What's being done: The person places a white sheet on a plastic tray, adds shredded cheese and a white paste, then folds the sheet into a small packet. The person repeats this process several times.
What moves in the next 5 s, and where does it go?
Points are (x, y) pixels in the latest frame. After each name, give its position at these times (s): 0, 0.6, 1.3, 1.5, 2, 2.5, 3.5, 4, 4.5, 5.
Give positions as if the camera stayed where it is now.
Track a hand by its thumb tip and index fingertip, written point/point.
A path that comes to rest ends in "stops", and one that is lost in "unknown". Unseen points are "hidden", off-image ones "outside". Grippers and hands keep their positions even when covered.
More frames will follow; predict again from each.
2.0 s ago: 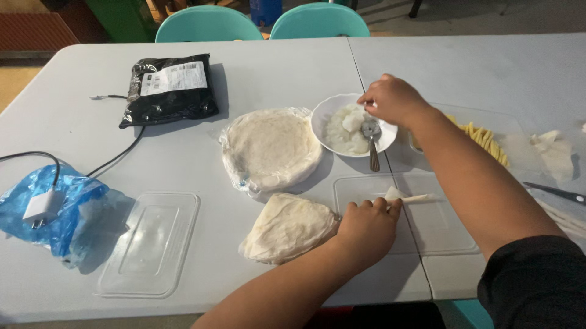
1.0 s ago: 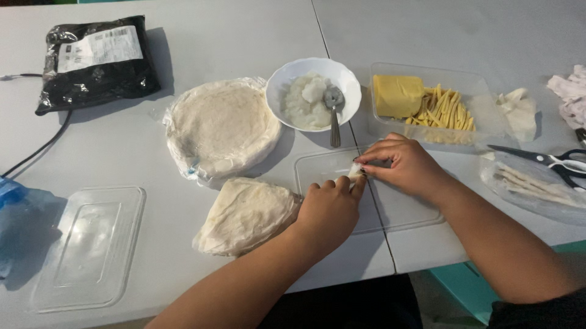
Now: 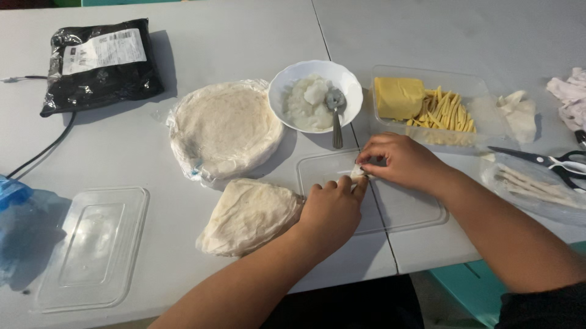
right hand: (364, 169)/(360, 163) (370, 166)/(359, 160) (370, 107)/(358, 98) (369, 115)/(342, 109) (385, 130)/(354, 122) (391, 141)/(361, 117) (398, 187)/(363, 166) (399, 184)/(363, 162) (393, 189)/(361, 149) (399, 182)/(365, 149)

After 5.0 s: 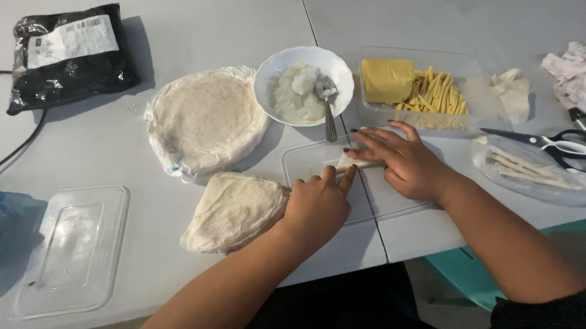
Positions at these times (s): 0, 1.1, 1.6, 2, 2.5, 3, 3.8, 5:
rolled white wrapper stick: (352, 164) (351, 161) (350, 159) (350, 154) (352, 152) (348, 150) (344, 149) (360, 183)
left hand: (340, 205)/(350, 167) (341, 202)/(349, 164) (343, 200)/(345, 156) (345, 199)/(344, 153) (347, 200)/(339, 146) (349, 192)/(337, 140) (349, 188)/(335, 137) (335, 191)/(330, 174)
right hand: (390, 168)/(354, 135) (372, 174)/(361, 168) (380, 172)/(360, 163) (380, 171)/(358, 155) (378, 169)/(358, 154) (375, 167)/(352, 153) (357, 156)/(354, 144) (378, 194)/(379, 184)

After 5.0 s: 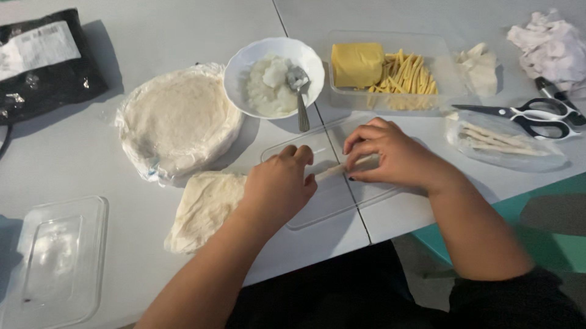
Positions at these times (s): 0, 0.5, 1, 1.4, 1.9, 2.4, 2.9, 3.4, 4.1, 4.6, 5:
rolled white wrapper stick: (335, 170) (331, 169) (328, 167) (328, 167) (330, 167) (332, 168) (329, 166) (328, 162) stops
left hand: (310, 181)/(305, 164) (318, 181)/(317, 170) (321, 178)/(318, 171) (322, 176)/(318, 172) (321, 178)/(318, 172) (321, 180)/(318, 176) (321, 178)/(318, 174) (319, 180)/(323, 173) (323, 181)/(326, 172) (322, 186)/(325, 166) (322, 186)/(327, 166)
right hand: (354, 180)/(354, 170) (349, 177)/(344, 166) (339, 173)/(337, 166) (339, 178)/(336, 166) (336, 168)/(335, 160) (337, 153)/(337, 147) (343, 177)/(340, 171) (344, 173)/(339, 167) (347, 169)/(338, 164) (362, 167)/(335, 154) (366, 161)/(335, 144)

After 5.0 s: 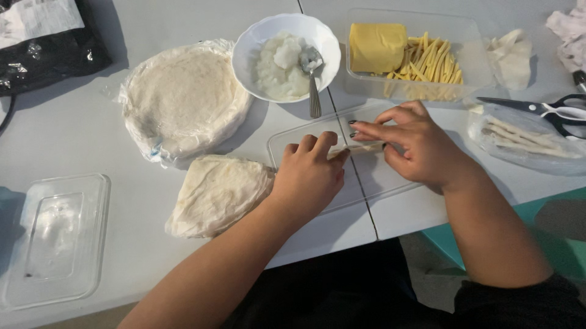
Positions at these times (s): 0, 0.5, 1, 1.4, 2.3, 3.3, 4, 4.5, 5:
rolled white wrapper stick: (351, 150) (352, 144) (345, 139) (347, 135) (523, 114) hidden hidden hidden hidden
left hand: (338, 176)/(345, 155) (340, 177)/(344, 147) (340, 173)/(337, 139) (337, 171)/(341, 133) (345, 174)/(358, 123) (365, 273)/(402, 259) (376, 299)/(408, 294) (380, 293)/(413, 289) (380, 294)/(412, 287)
right hand: (386, 152)/(355, 132) (382, 152)/(351, 137) (380, 149)/(350, 136) (378, 148)/(350, 120) (510, 111)/(522, 103) (306, 110)/(295, 99) (234, 207)/(226, 203) (237, 201)/(228, 203) (209, 218)/(188, 218)

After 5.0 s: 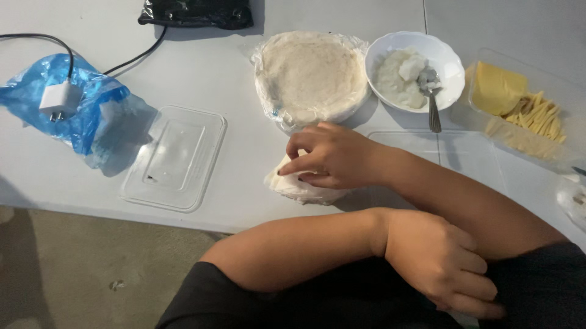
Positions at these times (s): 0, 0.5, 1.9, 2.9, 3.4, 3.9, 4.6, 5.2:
thin white wrapper sheet: (302, 174) (336, 153) (446, 154) (455, 137) (443, 183) (446, 187) (447, 200) (441, 188)
left hand: (452, 308)/(499, 311) (457, 300)/(504, 309) (456, 181)/(466, 120) (432, 128)/(454, 112) (419, 175)/(439, 169) (413, 197)/(423, 194) (418, 211)/(444, 181) (430, 163)/(431, 159)
right hand: (304, 183)/(287, 176) (359, 145)/(353, 140) (459, 151)/(453, 129) (479, 136)/(470, 127) (473, 193)/(457, 179) (458, 176)/(453, 157) (470, 193)/(459, 164) (460, 199)/(460, 169)

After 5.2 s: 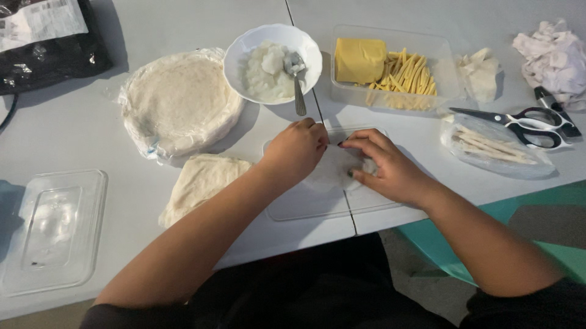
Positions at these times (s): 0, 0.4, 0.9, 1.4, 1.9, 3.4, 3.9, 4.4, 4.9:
thin yellow cheese strip: hidden hidden hidden hidden hidden hidden (416, 68) (415, 56) (339, 143)
left hand: (321, 149)/(321, 145) (311, 162)/(318, 149) (305, 180)/(317, 168) (304, 181)/(316, 165) (309, 184)/(322, 159) (308, 183)/(322, 159) (309, 183)/(324, 158) (308, 184)/(324, 158) (321, 163)/(321, 137)
right hand: (353, 174)/(342, 147) (392, 145)/(371, 108) (323, 94)/(312, 55) (338, 118)/(329, 69) (423, 58)/(422, 53) (432, 60)/(425, 53) (427, 80)/(419, 75) (433, 58)/(433, 47) (351, 150)/(347, 136)

